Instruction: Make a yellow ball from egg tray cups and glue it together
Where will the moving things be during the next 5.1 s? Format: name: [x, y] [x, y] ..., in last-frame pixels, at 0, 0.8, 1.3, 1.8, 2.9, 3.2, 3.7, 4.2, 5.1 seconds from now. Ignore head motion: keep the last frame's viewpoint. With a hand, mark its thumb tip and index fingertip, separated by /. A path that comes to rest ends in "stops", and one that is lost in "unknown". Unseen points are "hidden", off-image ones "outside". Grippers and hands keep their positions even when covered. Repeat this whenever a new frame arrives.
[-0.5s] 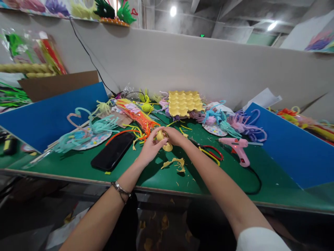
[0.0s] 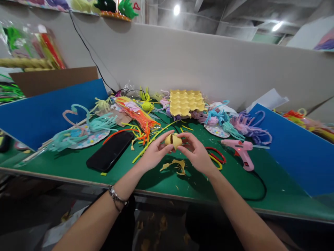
yellow egg tray cup: [169, 141] [171, 146] [171, 146] [148, 128] [175, 147] [175, 146] [174, 147] [174, 147] [176, 145]
yellow egg tray cup: [177, 142] [179, 145] [179, 146] [168, 131] [171, 133] stops
yellow egg tray cup: [167, 148] [167, 148] [167, 148] [167, 148] [182, 147] [183, 146] [181, 147] [180, 147] [177, 149]
left hand: [175, 145]/[173, 131] [178, 153]/[179, 137] [178, 151]/[180, 143] [155, 126]/[148, 117] [180, 150]/[182, 143] [181, 150]/[182, 142] [180, 150]/[181, 140] [180, 152]/[180, 140] [178, 157]/[180, 137]
right hand: [177, 146]/[177, 139] [179, 151]/[180, 144] [175, 152]/[177, 145] [169, 143]/[166, 134] [178, 154]/[181, 143] [180, 153]/[183, 142] [182, 153]/[179, 142] [179, 154]/[178, 145] [179, 155]/[177, 140]

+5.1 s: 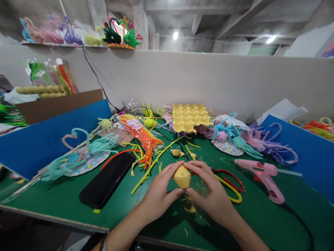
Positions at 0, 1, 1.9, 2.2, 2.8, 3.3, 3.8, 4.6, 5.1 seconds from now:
yellow egg tray cup: [182, 172] [179, 170] [183, 175] [188, 175] [208, 162] [214, 169] [216, 185] [189, 197] [190, 198]
yellow egg tray cup: [183, 181] [181, 179] [185, 184] [190, 185] [210, 168] [214, 175] [215, 191] [196, 200] [201, 200]
yellow egg tray scraps: [189, 204] [189, 204] [189, 204] [189, 204] [191, 200] [207, 239] hidden hidden hidden
left hand: [186, 189]/[186, 162] [183, 185]/[183, 163] [183, 187]/[183, 167] [185, 190]/[183, 164] [190, 212]/[193, 186] [210, 247]/[219, 233] outside [202, 208]/[201, 186] [197, 207]/[198, 187]
right hand: [186, 187]/[183, 168] [185, 185]/[181, 166] [184, 191]/[181, 169] [191, 188]/[187, 169] [207, 172]/[208, 158] [214, 179]/[213, 165] [216, 202]/[216, 180] [195, 212]/[191, 193] [195, 215]/[195, 191]

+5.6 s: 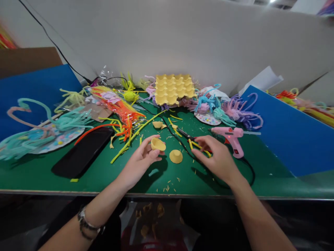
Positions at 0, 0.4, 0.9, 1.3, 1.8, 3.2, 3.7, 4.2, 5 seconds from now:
pink hot glue gun: [231, 136] [231, 135] [241, 132] [211, 144] [207, 145] [208, 144] [210, 142] stops
left hand: [161, 148]/[160, 137] [159, 147]/[157, 133] [154, 141]/[154, 129] [159, 148]/[157, 131] [159, 150]/[158, 132] [158, 149]/[158, 131] [157, 149]/[156, 131] [158, 149]/[157, 136] [157, 149]/[154, 138]
right hand: [193, 149]/[194, 147] [227, 143]/[236, 141] [216, 138]/[226, 145] [197, 153]/[209, 161] [200, 155]/[207, 160] [203, 153]/[209, 156] [205, 153]/[212, 153] [200, 152]/[210, 155] [204, 151]/[211, 154]

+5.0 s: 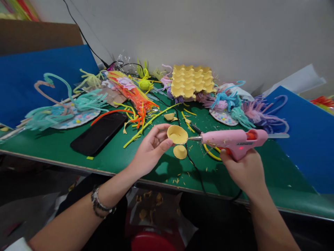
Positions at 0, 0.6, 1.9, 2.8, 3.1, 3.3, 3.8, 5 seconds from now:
yellow egg tray cup: [177, 135] [178, 136] [181, 141] [183, 144] [184, 146] [184, 147] [185, 148] [186, 150]
left hand: [177, 139]/[172, 128] [176, 139]/[175, 129] [175, 143]/[181, 133] [178, 146]/[186, 136] [179, 147]/[188, 136] [178, 147]/[189, 137] [180, 148]/[191, 139] [181, 151]/[193, 140]

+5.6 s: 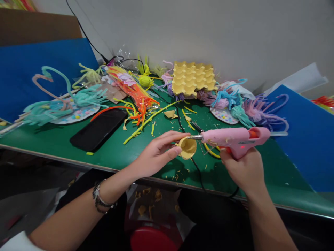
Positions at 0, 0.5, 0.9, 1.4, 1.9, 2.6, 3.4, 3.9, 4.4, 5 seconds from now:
yellow egg tray cup: [187, 148] [187, 149] [187, 149] [187, 150] [187, 150] [185, 147] [181, 146] [182, 146] [182, 146] [179, 139]
left hand: [183, 148]/[194, 138] [183, 150]/[192, 135] [183, 150]/[191, 134] [183, 150]/[191, 135] [182, 151]/[190, 134] [180, 145]/[188, 131] [183, 149]/[181, 134] [183, 149]/[182, 135] [183, 150]/[182, 134] [180, 144]/[177, 129]
right hand: [223, 149]/[230, 155] [223, 149]/[230, 154] [222, 151]/[230, 157] [223, 151]/[231, 156] [224, 152]/[228, 154] [219, 149]/[231, 161] [214, 151]/[222, 158] [218, 154]/[228, 162] [220, 153]/[230, 163] [215, 148]/[230, 162]

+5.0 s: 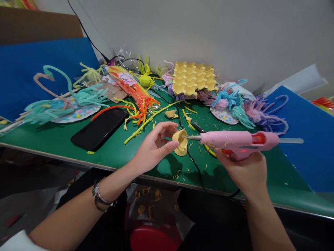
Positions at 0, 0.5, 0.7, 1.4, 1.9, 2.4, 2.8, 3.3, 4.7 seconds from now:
yellow egg tray cup: [180, 139] [181, 142] [182, 143] [181, 140] [174, 133] [164, 124] [158, 120] [156, 117] [148, 113]
pink hot glue gun: [239, 142] [238, 143] [237, 143] [238, 141] [258, 136] [256, 135] [232, 138] [209, 137] [213, 135]
left hand: [181, 144]/[178, 128] [184, 146]/[180, 131] [184, 147]/[180, 131] [180, 146]/[178, 129] [176, 137]/[171, 124] [166, 127]/[161, 116] [162, 125]/[157, 113] [160, 123]/[155, 113] [152, 119]/[148, 107]
right hand: [216, 148]/[231, 161] [213, 149]/[227, 161] [213, 148]/[226, 159] [215, 147]/[229, 160] [228, 140]/[242, 154] [232, 141]/[243, 150] [218, 143]/[225, 144] [207, 143]/[208, 134] [159, 121]/[158, 120]

